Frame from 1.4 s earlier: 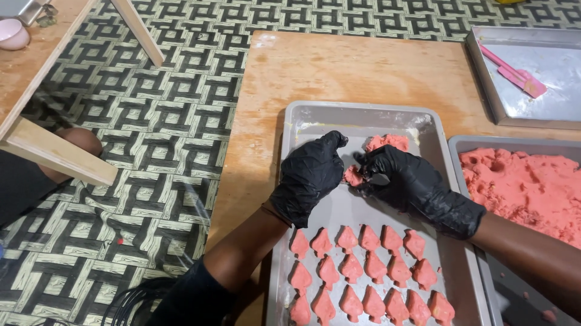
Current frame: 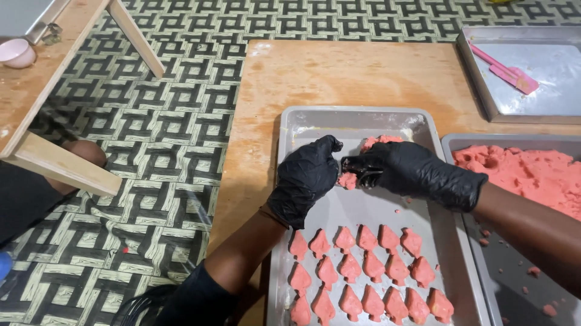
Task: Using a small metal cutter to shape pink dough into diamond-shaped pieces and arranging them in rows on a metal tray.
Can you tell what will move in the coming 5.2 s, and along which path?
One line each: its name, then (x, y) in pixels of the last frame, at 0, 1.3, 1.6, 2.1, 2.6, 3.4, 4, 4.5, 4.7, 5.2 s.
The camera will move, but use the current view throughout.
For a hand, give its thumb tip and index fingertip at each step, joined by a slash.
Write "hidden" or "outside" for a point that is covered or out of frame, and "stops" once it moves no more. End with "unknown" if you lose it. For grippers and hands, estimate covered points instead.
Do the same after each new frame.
left hand: (331, 164)/(336, 152) (329, 156)/(334, 133) (327, 156)/(332, 133) (330, 159)/(335, 135) (326, 156)/(333, 136) (327, 157)/(333, 136) (336, 170)/(336, 145) (342, 173)/(346, 149) (335, 159)/(338, 137) (341, 166)/(345, 149)
right hand: (369, 184)/(353, 164) (369, 201)/(355, 161) (349, 224)/(335, 174) (346, 222)/(334, 169) (348, 222)/(336, 167) (355, 210)/(346, 159) (388, 178)/(386, 159) (389, 188)/(389, 172) (372, 175)/(372, 171) (370, 165)/(378, 172)

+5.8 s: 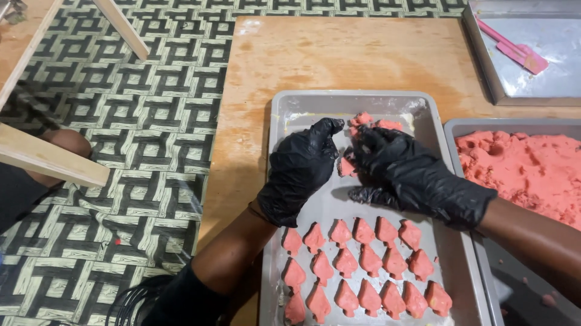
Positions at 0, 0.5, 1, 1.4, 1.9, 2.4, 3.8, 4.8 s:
left hand: (332, 145)/(334, 126) (332, 143)/(335, 126) (332, 129)/(331, 113) (333, 134)/(333, 117) (330, 133)/(333, 120) (331, 137)/(330, 126) (345, 170)/(348, 130) (321, 148)/(320, 120)
right hand: (361, 186)/(358, 149) (344, 213)/(333, 154) (348, 233)/(324, 170) (346, 220)/(325, 156) (345, 214)/(327, 150) (358, 205)/(347, 140) (356, 218)/(363, 132) (376, 170)/(382, 155)

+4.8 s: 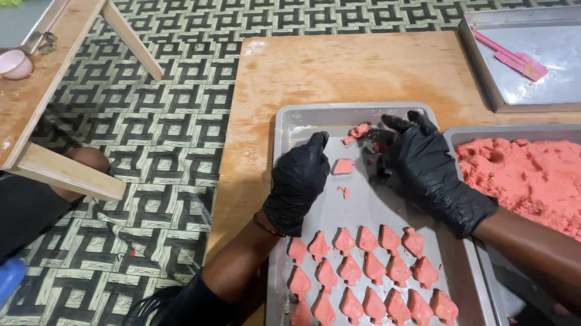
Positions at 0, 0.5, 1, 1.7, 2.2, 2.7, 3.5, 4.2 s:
small metal cutter: (340, 169) (341, 171) (350, 170) (369, 166) (357, 168) (336, 159) (343, 165) (351, 183)
pink dough piece, spade shaped: (343, 167) (344, 170) (352, 169) (370, 166) (357, 166) (336, 158) (343, 163) (351, 182)
left hand: (323, 159)/(321, 133) (330, 160)/(328, 139) (328, 159)/(328, 141) (375, 183)/(374, 142) (369, 171)/(363, 134) (340, 174)/(336, 119) (345, 179)/(346, 127) (353, 196)/(348, 181)
right hand: (378, 179)/(383, 165) (346, 163)/(338, 150) (356, 193)/(359, 181) (380, 154)/(361, 158) (370, 160)/(368, 139) (367, 163)/(354, 156) (402, 142)/(377, 122) (365, 198)/(374, 180)

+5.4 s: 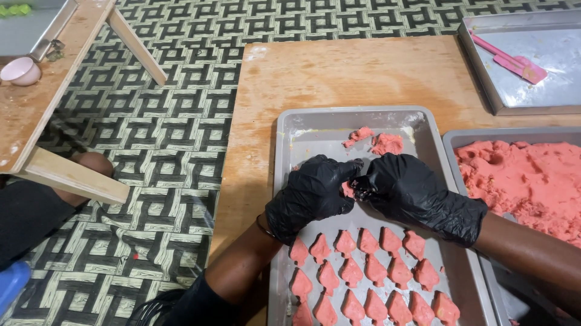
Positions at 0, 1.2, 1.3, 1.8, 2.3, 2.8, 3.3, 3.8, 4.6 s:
small metal cutter: (349, 189) (347, 189) (347, 188) (347, 189) (346, 187) (340, 155) (331, 149) (332, 143) (310, 126)
pink dough piece, spade shaped: (348, 189) (347, 189) (347, 188) (346, 190) (345, 188) (345, 190) (345, 194) (359, 181) (316, 217)
left hand: (352, 205)/(350, 178) (355, 200)/(351, 177) (356, 198)/(355, 177) (354, 202)/(356, 178) (358, 203)/(353, 179) (350, 164)/(344, 138) (348, 156)/(335, 132) (345, 147)/(330, 123) (323, 125)/(308, 109)
right hand: (361, 199)/(369, 184) (366, 199)/(369, 189) (364, 197)/(366, 187) (361, 193)/(365, 184) (359, 188)/(364, 180) (375, 177)/(373, 167) (326, 183)/(314, 173) (357, 184)/(354, 177) (310, 228)/(298, 210)

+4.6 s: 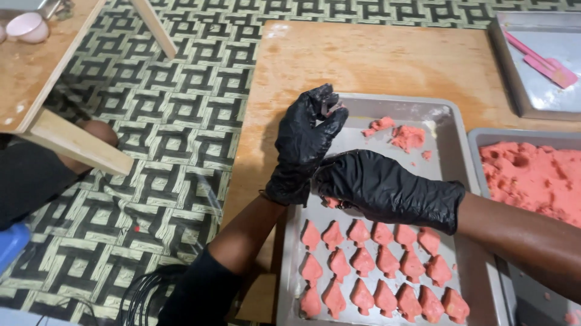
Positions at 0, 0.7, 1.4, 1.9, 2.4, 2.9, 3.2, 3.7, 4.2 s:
small metal cutter: (331, 107) (335, 107) (335, 107) (349, 127) (358, 165) (356, 166) (356, 166) (359, 159) (355, 170)
pink dough piece, spade shaped: (332, 200) (314, 208) stops
left hand: (345, 107)/(331, 89) (349, 112)/(334, 90) (351, 108)/(336, 91) (360, 137)/(349, 105) (359, 176)/(369, 142) (356, 176)/(367, 141) (356, 182)/(365, 146) (361, 169)/(371, 137) (342, 155)/(374, 138)
right hand: (326, 210)/(314, 191) (325, 211)/(311, 191) (318, 202)/(315, 187) (405, 146)/(389, 133) (427, 145)/(416, 128) (419, 156)/(422, 158) (417, 165)/(417, 156) (439, 161)/(426, 145) (415, 161)/(432, 159)

